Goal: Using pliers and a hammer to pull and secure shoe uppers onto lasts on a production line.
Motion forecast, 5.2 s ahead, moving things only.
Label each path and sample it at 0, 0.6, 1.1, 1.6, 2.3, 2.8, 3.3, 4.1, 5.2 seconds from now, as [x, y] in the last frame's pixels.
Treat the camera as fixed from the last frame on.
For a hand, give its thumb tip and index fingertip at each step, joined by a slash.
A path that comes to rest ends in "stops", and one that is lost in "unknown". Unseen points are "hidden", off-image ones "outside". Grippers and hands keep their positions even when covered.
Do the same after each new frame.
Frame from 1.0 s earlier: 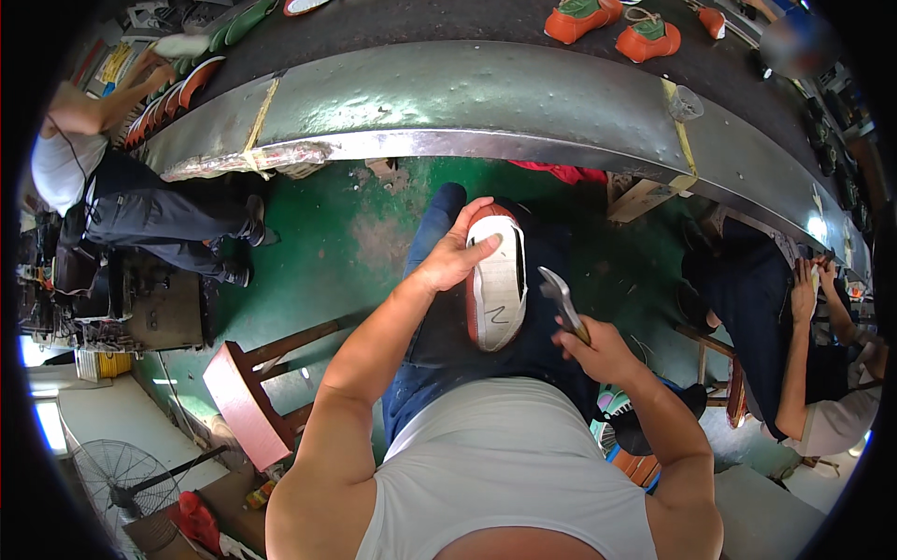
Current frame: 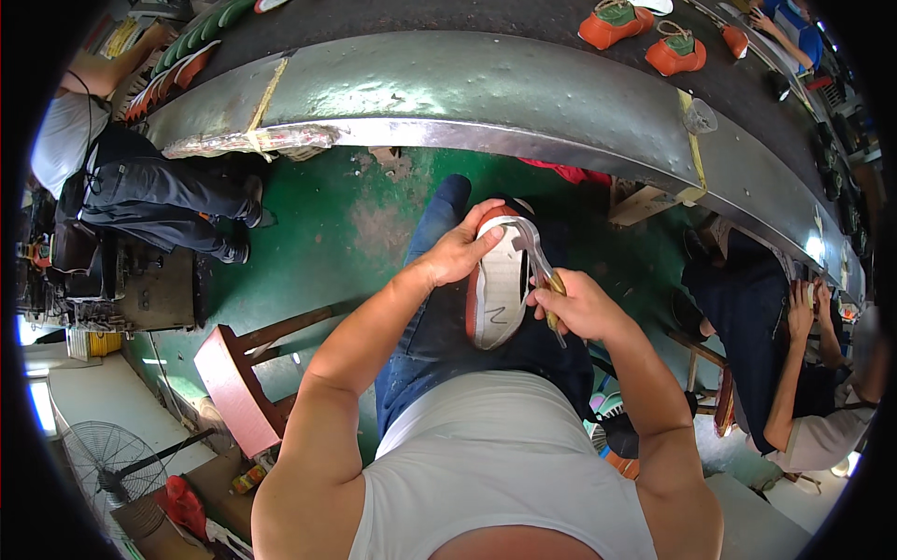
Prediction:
orange shoe on a last with white insole: [498, 280] [499, 282] [499, 277] [505, 278] [525, 278] [517, 272] [515, 271] [507, 277] [503, 290]
metal lasting pliers with hammer head: [542, 273] [532, 273] [545, 248] [545, 255] [534, 309] [533, 279] [552, 260] [556, 291] [521, 293]
left hand: [504, 234]/[505, 204] [505, 234]/[507, 208] [491, 240]/[483, 224] [489, 287]/[493, 252] [502, 322]/[485, 264] [491, 274]/[486, 251] [509, 285]/[515, 249] [480, 326]/[477, 265] [481, 265]/[499, 257]
right hand: [536, 289]/[533, 292] [546, 301]/[553, 290] [524, 278]/[533, 273] [530, 297]/[538, 281] [557, 325]/[554, 303] [554, 296]/[556, 280] [554, 290]/[566, 291] [554, 312]/[556, 309] [533, 320]/[542, 312]

